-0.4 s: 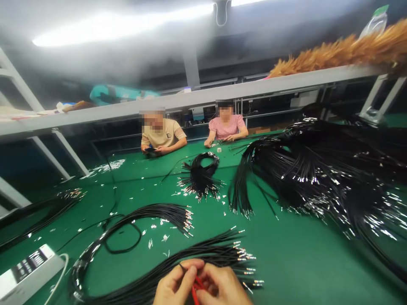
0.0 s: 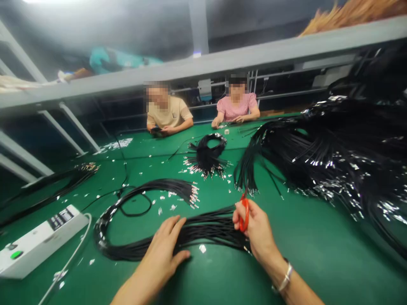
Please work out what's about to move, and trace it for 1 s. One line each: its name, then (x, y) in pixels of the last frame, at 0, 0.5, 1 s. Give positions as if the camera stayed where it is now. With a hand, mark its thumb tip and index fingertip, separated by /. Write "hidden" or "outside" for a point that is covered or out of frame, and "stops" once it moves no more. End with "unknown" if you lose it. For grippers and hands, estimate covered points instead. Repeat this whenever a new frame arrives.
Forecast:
red-handled scissors: (244, 213) (243, 211) (256, 202)
U-shaped bundle of black cables: (130, 252) (122, 249) (125, 248)
left hand: (187, 247)/(188, 219) (194, 241)/(194, 229) (214, 253)/(213, 242)
right hand: (238, 203)/(237, 211) (237, 202)/(237, 208) (250, 195)/(249, 200)

